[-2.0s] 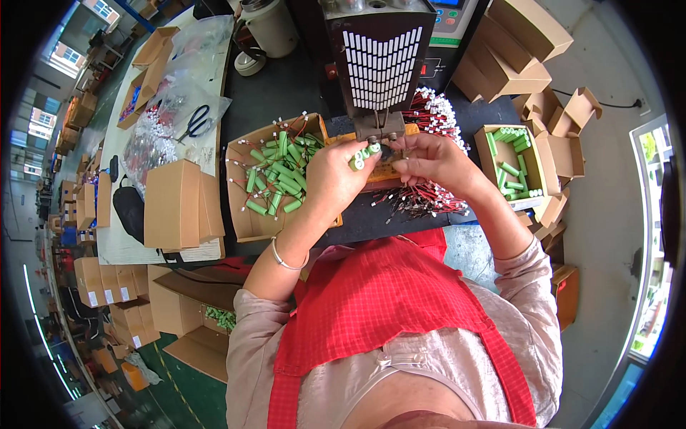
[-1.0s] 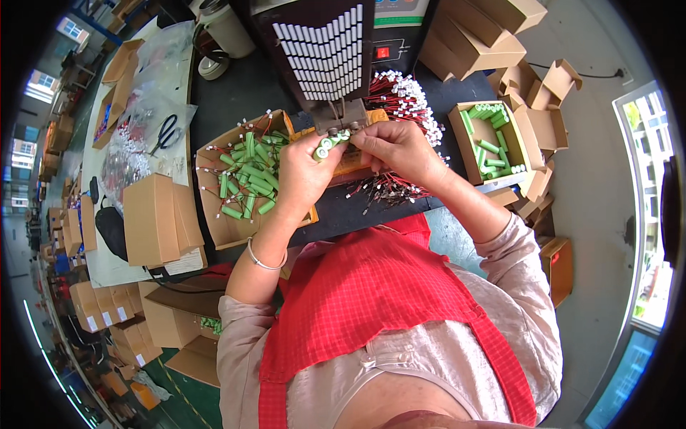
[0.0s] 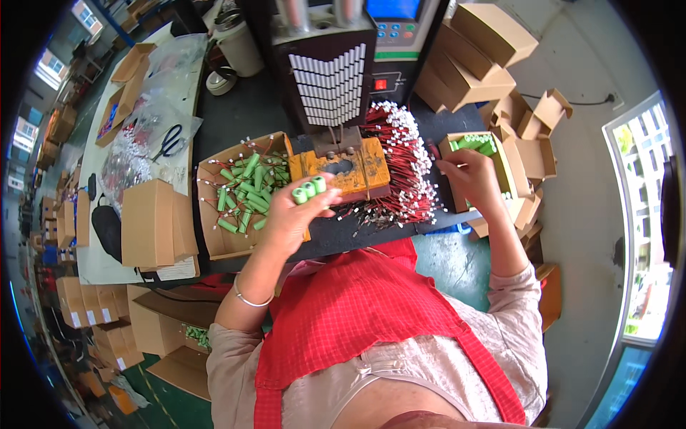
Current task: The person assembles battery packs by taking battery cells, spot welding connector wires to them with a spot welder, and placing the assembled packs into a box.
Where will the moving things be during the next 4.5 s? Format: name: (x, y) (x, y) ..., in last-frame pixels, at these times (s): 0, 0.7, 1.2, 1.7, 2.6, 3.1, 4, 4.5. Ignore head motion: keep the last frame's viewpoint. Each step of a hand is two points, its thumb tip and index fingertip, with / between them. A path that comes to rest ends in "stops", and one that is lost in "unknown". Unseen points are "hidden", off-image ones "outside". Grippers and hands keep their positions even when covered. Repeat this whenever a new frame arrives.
bunch of green battery cells: (309, 190) (330, 178) (332, 171) (327, 172) (329, 170) (329, 168) (284, 196) (298, 208)
red and black connector wire: (435, 159) (372, 188) (355, 166) (353, 190) (353, 165) (353, 158) (337, 181) hidden
left hand: (329, 194)/(330, 177) (355, 177)/(350, 163) (343, 173)/(337, 160) (339, 175)/(333, 161) (340, 172)/(333, 160) (337, 168)/(331, 164) (297, 197)/(290, 183) (311, 209)/(303, 194)
right hand: (442, 165)/(446, 164) (381, 193)/(384, 165) (360, 168)/(363, 174) (371, 186)/(366, 182) (361, 166)/(361, 171) (358, 159)/(359, 167) (371, 179)/(364, 175) (347, 194)/(344, 186)

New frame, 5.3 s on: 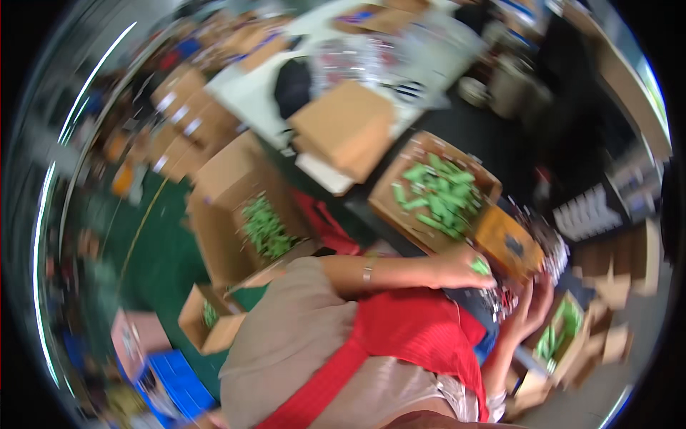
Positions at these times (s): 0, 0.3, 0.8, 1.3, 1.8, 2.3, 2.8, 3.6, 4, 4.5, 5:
bunch of green battery cells: (479, 266) (475, 276) (498, 245) (506, 240) (499, 240) (503, 236) (492, 216) (482, 228) (501, 263) (509, 243) (514, 240)
red and black connector wire: hidden hidden (519, 259) (523, 246) (515, 268) (518, 250) (511, 238) hidden hidden hidden hidden
red and black connector wire: hidden hidden hidden hidden hidden hidden hidden (569, 264) (498, 314) (523, 266) (521, 253)
left hand: (493, 283)/(486, 282) (488, 293)/(486, 288) (505, 258)/(515, 241) (510, 247)/(517, 238) (504, 253)/(509, 243) (508, 245)/(512, 236) (498, 225)/(504, 213) (483, 242)/(492, 230) (501, 276)/(509, 265) (507, 254)/(515, 239) (511, 246)/(515, 237)
right hand: (532, 284)/(542, 272) (491, 295)/(492, 293) (526, 264)/(517, 269) (524, 247)/(516, 255) (520, 277)/(513, 276) (521, 256)/(513, 257) (540, 254)/(536, 252) (561, 261)/(563, 262) (494, 319)/(496, 316) (522, 269)/(515, 272) (523, 258)/(516, 264)

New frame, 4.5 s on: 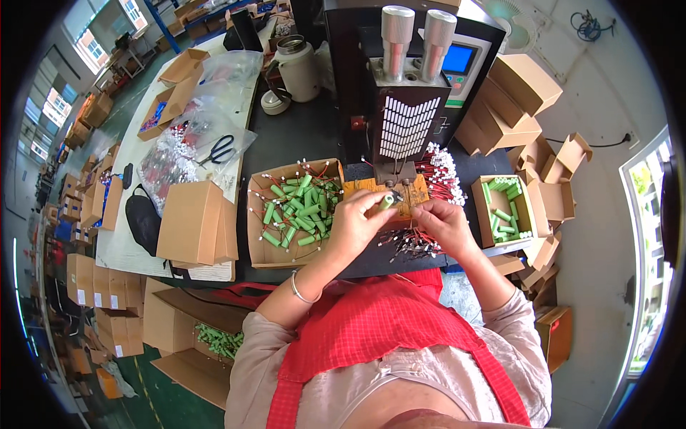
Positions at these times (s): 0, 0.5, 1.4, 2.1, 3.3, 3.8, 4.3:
bunch of green battery cells: (386, 202) (389, 195) (400, 204) (385, 196) hidden hidden hidden
red and black connector wire: (415, 207) (405, 198) hidden (399, 195) hidden hidden hidden
left hand: (392, 212)/(388, 194) (391, 202)/(388, 191) (397, 215)/(394, 197) (386, 203)/(384, 193) (468, 253)/(481, 240) (479, 249)/(490, 239) (483, 243)/(496, 233)
right hand: (415, 211)/(413, 216) (409, 201)/(410, 209) (419, 236)/(411, 229) (406, 202)/(403, 204) (493, 187)/(510, 178) (502, 190)/(516, 183) (510, 181)/(518, 179)

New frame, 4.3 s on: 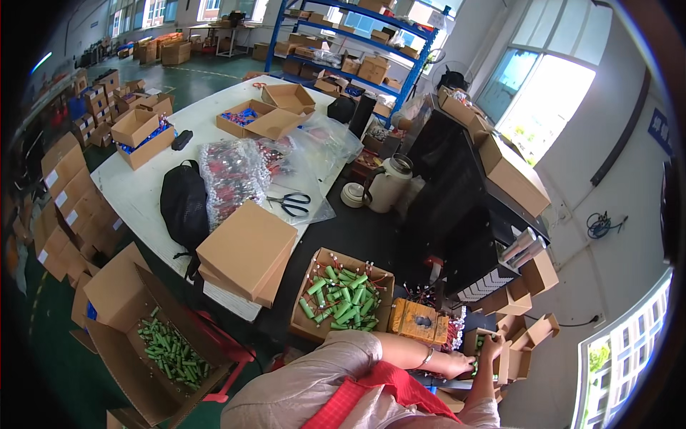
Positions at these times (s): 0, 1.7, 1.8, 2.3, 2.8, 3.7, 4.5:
bunch of green battery cells: hidden (411, 379) (406, 373) (413, 340) (411, 330) (407, 334) (412, 319)
red and black connector wire: hidden hidden (456, 320) (481, 322) (435, 362) (422, 348) (428, 322)
left hand: (454, 375)/(467, 370) (420, 388)/(419, 387) (415, 381)/(416, 378) (424, 349)/(425, 340) (421, 338)/(421, 329) (420, 343)/(420, 333) (418, 322)/(420, 314)
right hand: (488, 335)/(494, 335) (459, 325)/(457, 321) (458, 325)/(455, 323) (487, 336)/(484, 336) (438, 367)/(435, 364) (430, 345)/(423, 346) (432, 327)/(424, 331)

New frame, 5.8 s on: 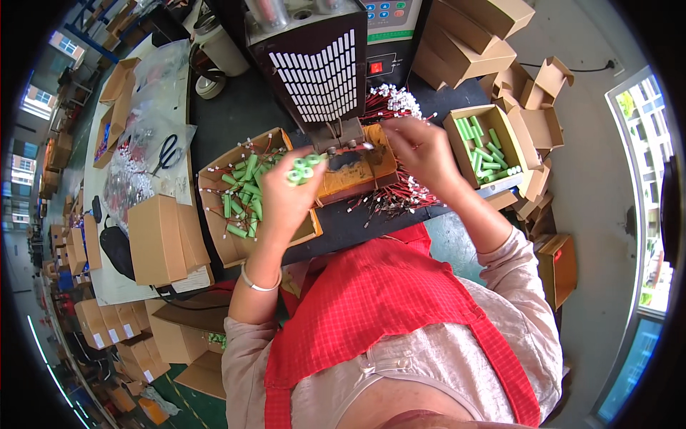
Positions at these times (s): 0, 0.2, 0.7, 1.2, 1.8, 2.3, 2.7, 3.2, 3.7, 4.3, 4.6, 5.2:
bunch of green battery cells: (302, 168) (254, 185) (308, 175) (335, 165) (322, 170) (333, 165) (320, 161) (261, 181) (312, 175) (335, 176) (338, 176) (337, 160)
red and black connector wire: hidden (427, 121) (444, 141) (396, 171) (382, 159) (358, 156) (350, 151) hidden hidden hidden hidden hidden
red and black connector wire: hidden hidden hidden hidden hidden hidden hidden (431, 131) (463, 121) (394, 193) (369, 188) (357, 150)
left hand: (318, 164)/(310, 154) (275, 174)/(268, 166) (334, 173)/(323, 158) (349, 164)/(340, 155) (344, 174)/(339, 161) (346, 164)/(336, 162) (333, 162)/(326, 160) (276, 180)/(271, 165) (333, 174)/(333, 160) (361, 175)/(357, 157) (363, 176)/(358, 160) (346, 162)/(341, 157)
right hand: (391, 134)/(387, 126) (433, 122)/(426, 114) (448, 152)/(451, 150) (394, 174)/(398, 170) (389, 166)/(388, 165) (365, 161)/(365, 163) (358, 158)/(355, 157) (439, 137)/(433, 135) (470, 132)/(468, 128) (416, 184)/(412, 185) (379, 186)/(377, 181) (359, 157)/(361, 167)

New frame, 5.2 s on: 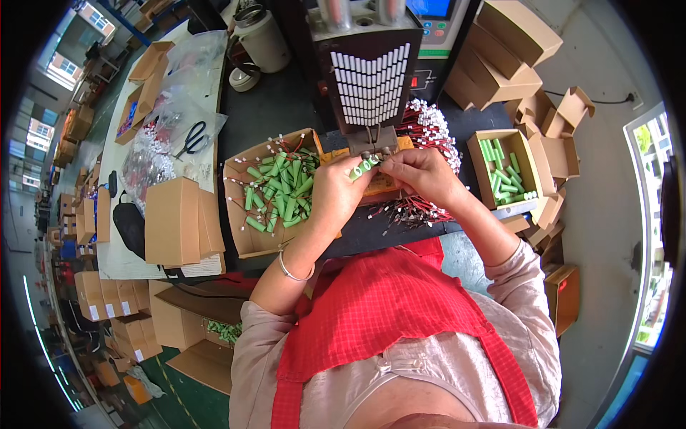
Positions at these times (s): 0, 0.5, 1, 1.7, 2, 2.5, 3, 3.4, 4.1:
bunch of green battery cells: (364, 166) (358, 172) (359, 170) (315, 168) (274, 180) (363, 170) (362, 167) (352, 180) (342, 169)
red and black connector wire: (384, 159) (390, 186) (383, 169) (353, 162) hidden hidden hidden hidden hidden
red and black connector wire: hidden hidden hidden hidden (452, 134) (386, 169) (384, 158) (384, 192) (376, 186)
left hand: (373, 169)/(368, 163) (370, 173)/(364, 161) (371, 173)/(367, 164) (334, 167)/(331, 156) (291, 179)/(284, 165) (374, 173)/(369, 163) (371, 167)/(366, 158) (363, 187)/(367, 171) (350, 163)/(357, 158)
right hand: (386, 166)/(386, 175) (399, 190)/(394, 188) (389, 174)/(387, 178) (436, 139)/(439, 139) (454, 135)/(457, 134) (388, 170)/(390, 176) (389, 159)/(386, 173) (398, 200)/(397, 196) (401, 183)/(399, 176)

